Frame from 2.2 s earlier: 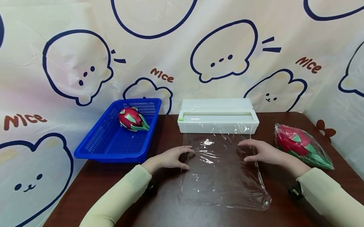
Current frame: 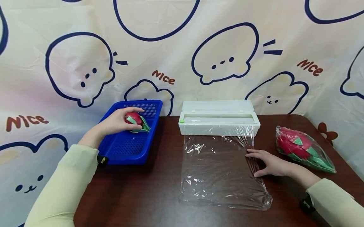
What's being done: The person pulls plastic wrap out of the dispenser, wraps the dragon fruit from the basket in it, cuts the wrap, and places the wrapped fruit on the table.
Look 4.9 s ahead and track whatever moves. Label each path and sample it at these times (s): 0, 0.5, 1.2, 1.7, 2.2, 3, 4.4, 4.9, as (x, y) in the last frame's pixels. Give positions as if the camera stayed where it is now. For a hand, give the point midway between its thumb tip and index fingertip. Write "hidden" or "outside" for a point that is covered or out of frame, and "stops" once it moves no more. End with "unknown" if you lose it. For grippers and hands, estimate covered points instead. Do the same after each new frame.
red dragon fruit with green leaves: (135, 122) (135, 122) (135, 122) (135, 120) (135, 121) (131, 127) (131, 132) (131, 126)
left hand: (140, 119) (130, 113) (131, 113) (132, 115) (129, 117) (127, 122) (128, 130) (125, 124)

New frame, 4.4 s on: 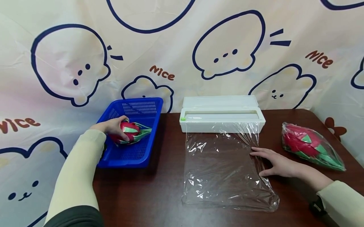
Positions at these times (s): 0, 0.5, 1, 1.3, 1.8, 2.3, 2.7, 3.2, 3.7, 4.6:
red dragon fruit with green leaves: (129, 132) (129, 126) (127, 112) (140, 115) (167, 116) (194, 126) (210, 135) (225, 147) (228, 152) (225, 151)
left hand: (127, 129) (123, 123) (120, 110) (132, 114) (160, 115) (186, 125) (201, 134) (215, 146) (219, 148) (218, 144)

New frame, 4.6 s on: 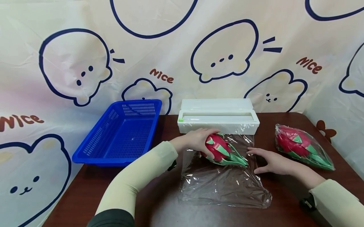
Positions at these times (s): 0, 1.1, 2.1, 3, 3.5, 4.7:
clear plastic wrap sheet: (221, 169) (221, 169) (221, 169) (221, 164) (220, 156) (217, 148)
left hand: (214, 143) (183, 189) (178, 200) (174, 184) (174, 162) (191, 125)
right hand: (246, 162) (261, 190) (263, 204) (265, 185) (265, 166) (238, 137)

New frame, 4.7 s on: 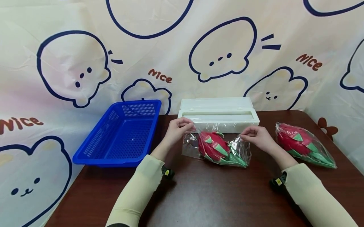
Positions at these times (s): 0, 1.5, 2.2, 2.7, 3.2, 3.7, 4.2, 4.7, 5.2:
red dragon fruit with green leaves: (218, 149) (218, 150) (218, 147) (218, 142) stops
left hand: (190, 124) (207, 140) (211, 142) (210, 135) (210, 134) (211, 134) (213, 134) (208, 132) (215, 138)
right hand: (238, 136) (224, 148) (225, 141) (226, 137) (227, 134) (225, 136) (222, 139) stops

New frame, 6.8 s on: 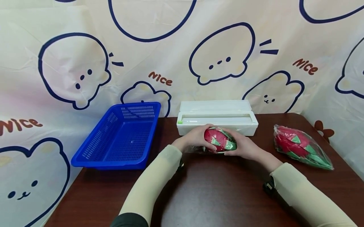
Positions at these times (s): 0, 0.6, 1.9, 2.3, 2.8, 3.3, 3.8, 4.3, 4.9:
left hand: (214, 138) (198, 138) (202, 137) (204, 133) (204, 131) (207, 135) (207, 136) (206, 137) (206, 140)

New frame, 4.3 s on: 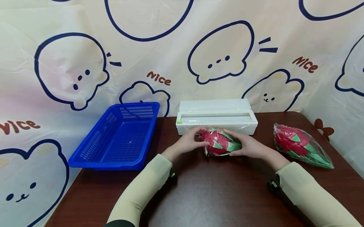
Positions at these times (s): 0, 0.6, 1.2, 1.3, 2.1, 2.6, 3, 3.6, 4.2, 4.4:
left hand: (205, 137) (205, 140) (192, 129) (189, 126) (180, 118) stops
right hand: (222, 142) (221, 142) (218, 132) (216, 128) (201, 117) (190, 117) (186, 118) (180, 117) (180, 121) (178, 122)

